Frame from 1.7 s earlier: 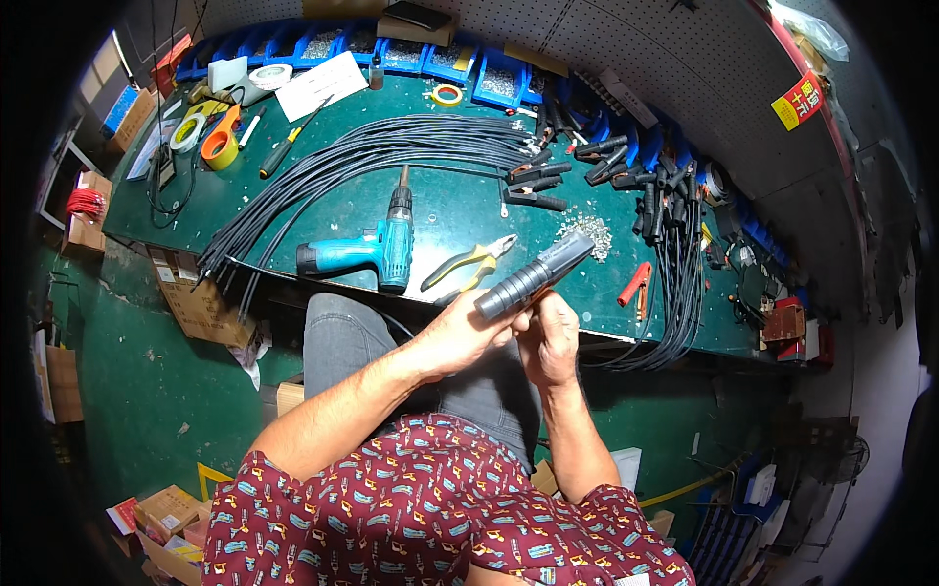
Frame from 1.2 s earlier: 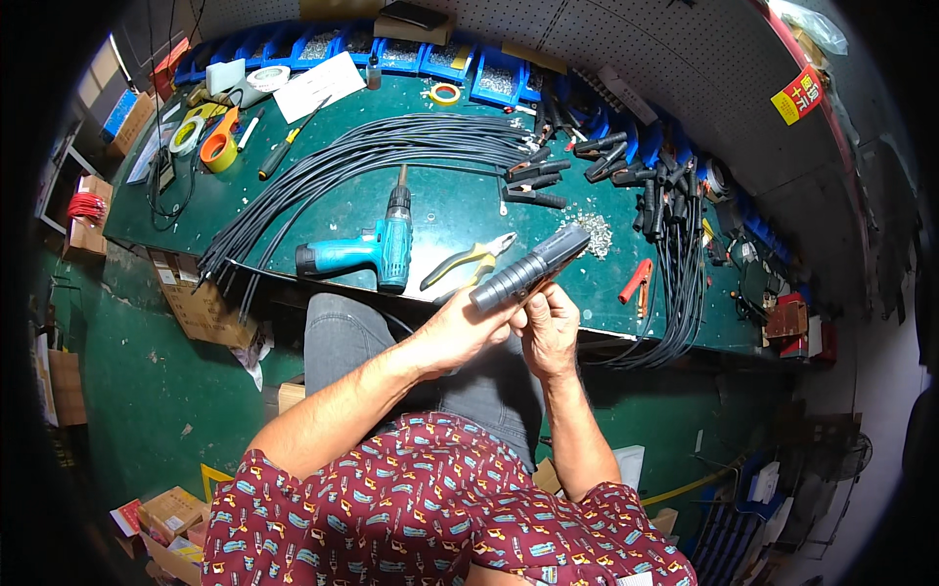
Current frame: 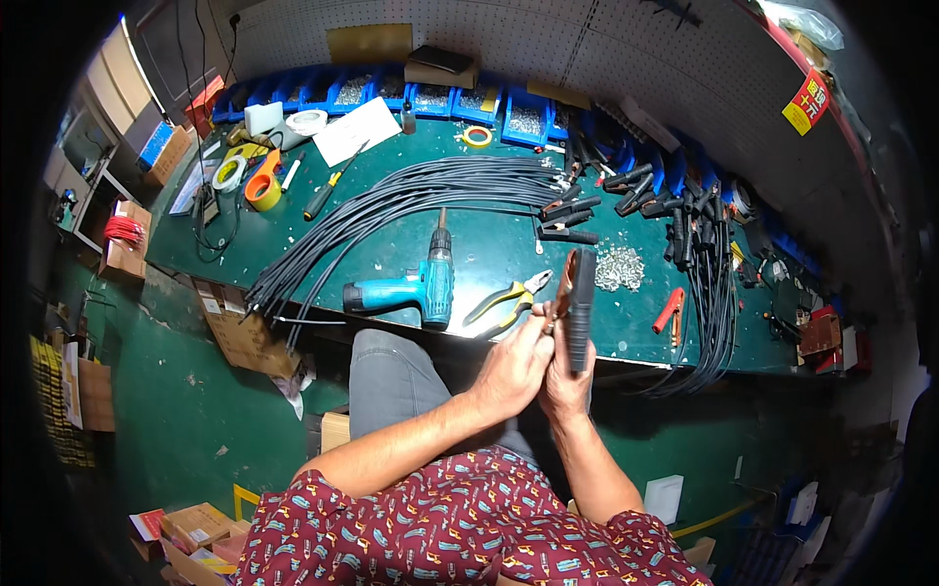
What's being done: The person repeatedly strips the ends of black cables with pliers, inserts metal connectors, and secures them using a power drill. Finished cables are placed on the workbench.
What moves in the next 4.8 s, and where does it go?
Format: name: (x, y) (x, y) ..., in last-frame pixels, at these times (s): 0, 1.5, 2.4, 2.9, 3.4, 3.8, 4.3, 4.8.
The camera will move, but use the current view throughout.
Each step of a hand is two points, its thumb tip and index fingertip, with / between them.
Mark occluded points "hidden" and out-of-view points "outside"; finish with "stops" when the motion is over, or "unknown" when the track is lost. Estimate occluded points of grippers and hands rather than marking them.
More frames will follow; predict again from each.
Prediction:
black and copper clamp with cable: (578, 303) (578, 284) (568, 284) (598, 287) (570, 286) (557, 285) (546, 287) (530, 269)
teal cordless drill: (425, 286) (422, 329) (421, 329) (409, 304) (432, 268) (426, 278) stops
left hand: (548, 339)/(553, 318) (439, 361)/(445, 340) (437, 356)/(442, 366) (424, 336)/(421, 313) (449, 291)/(457, 249) (539, 320)/(541, 305) (536, 313)/(532, 308) (530, 302)/(530, 297)
right hand: (558, 324)/(550, 307) (577, 309)/(552, 300) (569, 311)/(542, 303) (594, 309)/(569, 304) (558, 302)/(551, 299) (547, 304)/(546, 299) (553, 308)/(547, 303) (609, 241)/(606, 238)

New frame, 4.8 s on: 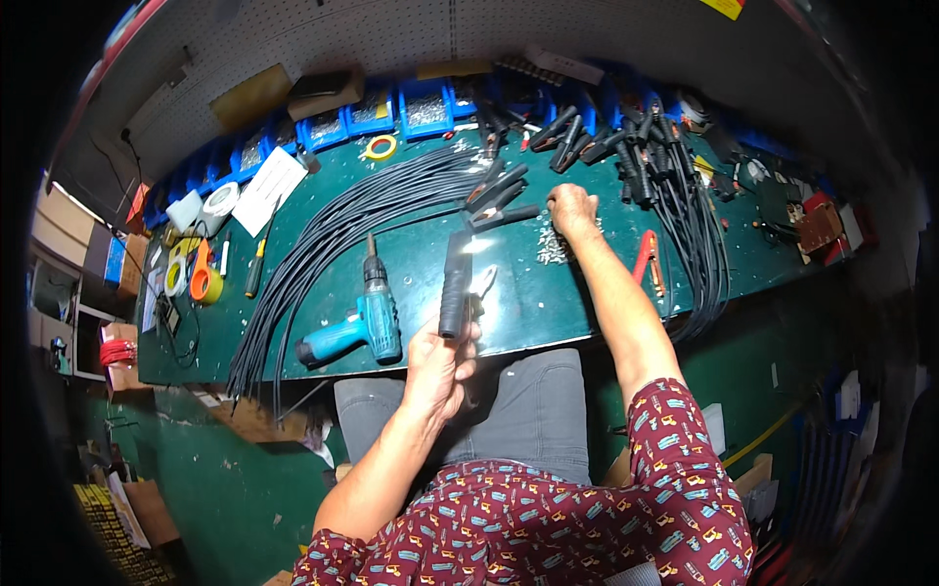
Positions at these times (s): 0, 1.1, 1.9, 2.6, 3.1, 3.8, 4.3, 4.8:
black and copper clamp with cable: (456, 283) (495, 290) (488, 290) (510, 266) (509, 271) (494, 287) (486, 301) (484, 302)
teal cordless drill: (368, 319) (368, 319) (368, 319) (374, 319) (363, 380) (363, 376) (360, 380) (357, 383)
left hand: (466, 320)/(469, 310) (485, 332)/(483, 318) (473, 349)/(464, 311) (365, 351)/(353, 314) (389, 406)/(407, 398) (381, 404)/(395, 407) (377, 410)/(392, 415) (383, 414)/(390, 418)
right hand: (554, 203)/(551, 200) (481, 328)/(482, 312) (487, 313)/(473, 293) (517, 297)/(489, 295) (515, 302)/(484, 295) (501, 319)/(469, 317) (503, 328)/(468, 329) (501, 327)/(469, 334)

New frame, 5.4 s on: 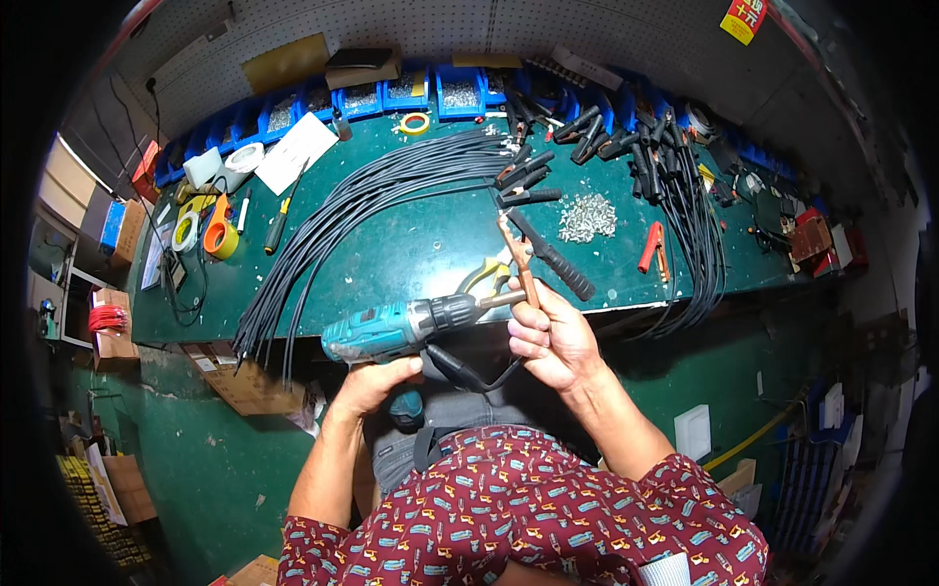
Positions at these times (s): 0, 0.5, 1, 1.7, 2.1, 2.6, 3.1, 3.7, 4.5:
black and copper clamp with cable: (530, 255) (520, 260) (556, 247) (585, 247) (619, 251) (619, 242) (600, 257) (581, 263) (581, 261)
teal cordless drill: (384, 333) (371, 307) (370, 265) stops
left hand: (415, 360)/(413, 361) (380, 337)/(399, 341) (360, 299)/(345, 262) (443, 361)/(451, 350) (523, 367)/(533, 341) (539, 348)/(529, 324) (530, 330)/(520, 301) (537, 346)/(531, 317) (465, 281)/(464, 288)
right hand: (539, 278)/(511, 280) (527, 284)/(498, 283) (555, 279)/(527, 269) (577, 275)/(545, 259) (601, 263)/(580, 247) (611, 250)/(590, 244) (586, 260)/(574, 255) (579, 260)/(559, 253) (567, 274)/(554, 286)

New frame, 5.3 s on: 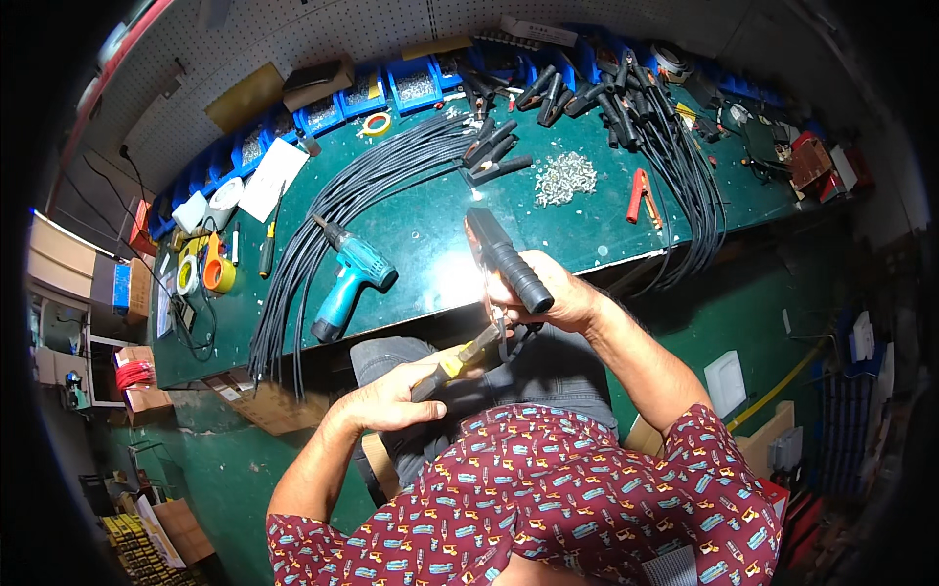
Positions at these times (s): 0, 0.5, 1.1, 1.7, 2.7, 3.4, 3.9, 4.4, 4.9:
black and copper clamp with cable: (502, 262) (497, 283) (486, 290) (485, 294) (479, 291) (478, 254) (488, 229) (497, 228) (493, 241)
yellow and black pliers: (458, 360) (459, 379) (453, 381) (453, 378) (455, 386) (444, 349) (444, 328) (449, 332) (460, 343)
left hand: (446, 416)/(474, 352) (449, 425)/(463, 404) (448, 428)/(466, 391) (452, 424)/(464, 389) (450, 429)/(466, 401) (431, 397)/(439, 362) (439, 389)/(433, 342) (445, 384)/(448, 346) (462, 387)/(459, 362)
right hand: (496, 314)/(515, 300) (482, 313)/(490, 325) (486, 318)/(484, 319) (481, 316)/(482, 324) (484, 323)/(485, 327) (476, 270)/(473, 274) (485, 249)/(497, 250) (492, 249)/(504, 247) (494, 259)/(505, 257)

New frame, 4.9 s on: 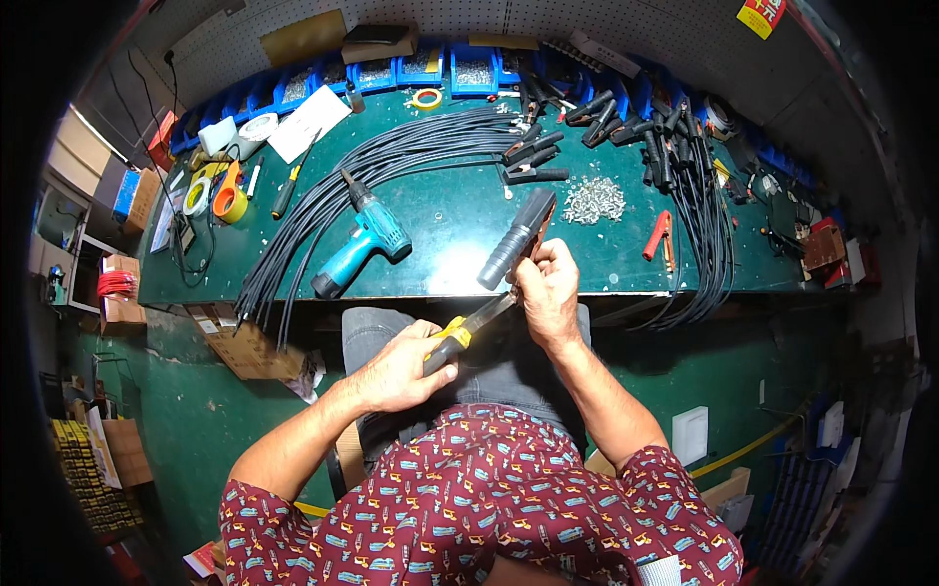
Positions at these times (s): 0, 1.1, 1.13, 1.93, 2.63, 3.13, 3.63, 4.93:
black and copper clamp with cable: (519, 240) (510, 238) (508, 239) (509, 243) (521, 242) (582, 220) (607, 220) (563, 247)
yellow and black pliers: (462, 331) (464, 320) (464, 321) (470, 327) (474, 329) (459, 251) (451, 256) (451, 256)
left hand: (452, 375)/(454, 350) (450, 371)/(455, 329) (451, 371)/(455, 329) (459, 374)/(467, 348) (465, 376)/(476, 355) (457, 281)/(444, 254) (532, 314)/(529, 303) (537, 298)/(546, 296)
right hand: (516, 258)/(527, 259) (508, 258)/(513, 259) (507, 258)/(513, 259) (509, 262)/(513, 263) (515, 254)/(513, 256) (572, 224)/(558, 219) (581, 224)/(575, 203) (583, 208)/(568, 203)

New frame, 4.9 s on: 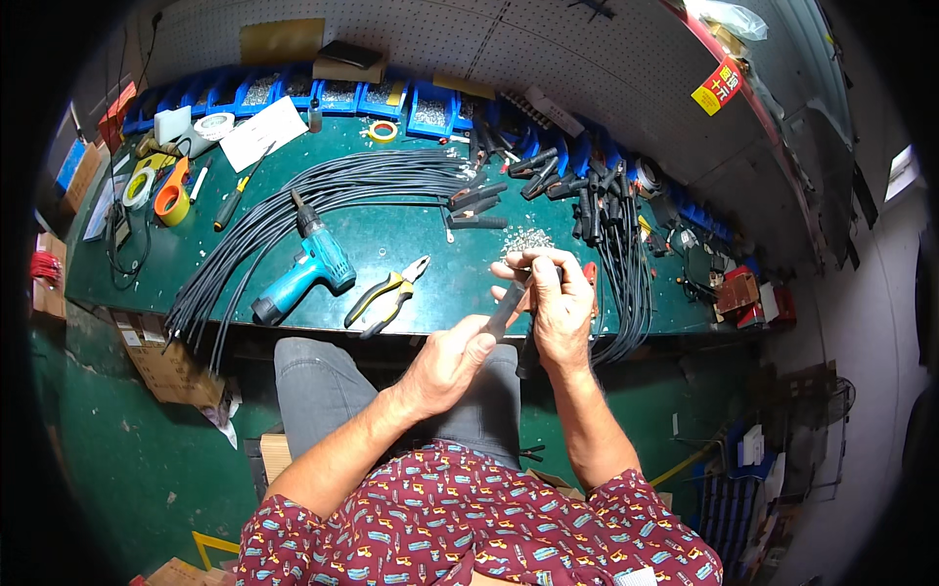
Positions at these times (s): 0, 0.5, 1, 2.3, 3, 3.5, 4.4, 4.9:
black and copper clamp with cable: (518, 293) (516, 305) (505, 309) (500, 325) (503, 348) (381, 169) (629, 185) (610, 185)
left hand: (493, 338)/(495, 337) (494, 341)/(495, 346) (487, 329)/(494, 347) (494, 356)/(481, 332) (490, 359)/(498, 348) (376, 193)/(415, 232) (626, 176)/(617, 196) (468, 360)/(467, 353)
right hand: (542, 260)/(525, 253) (541, 269)/(518, 267) (528, 275)/(504, 273) (527, 285)/(505, 284) (531, 294)/(498, 317) (404, 374)/(394, 366) (686, 372)/(677, 369) (628, 331)/(632, 327)

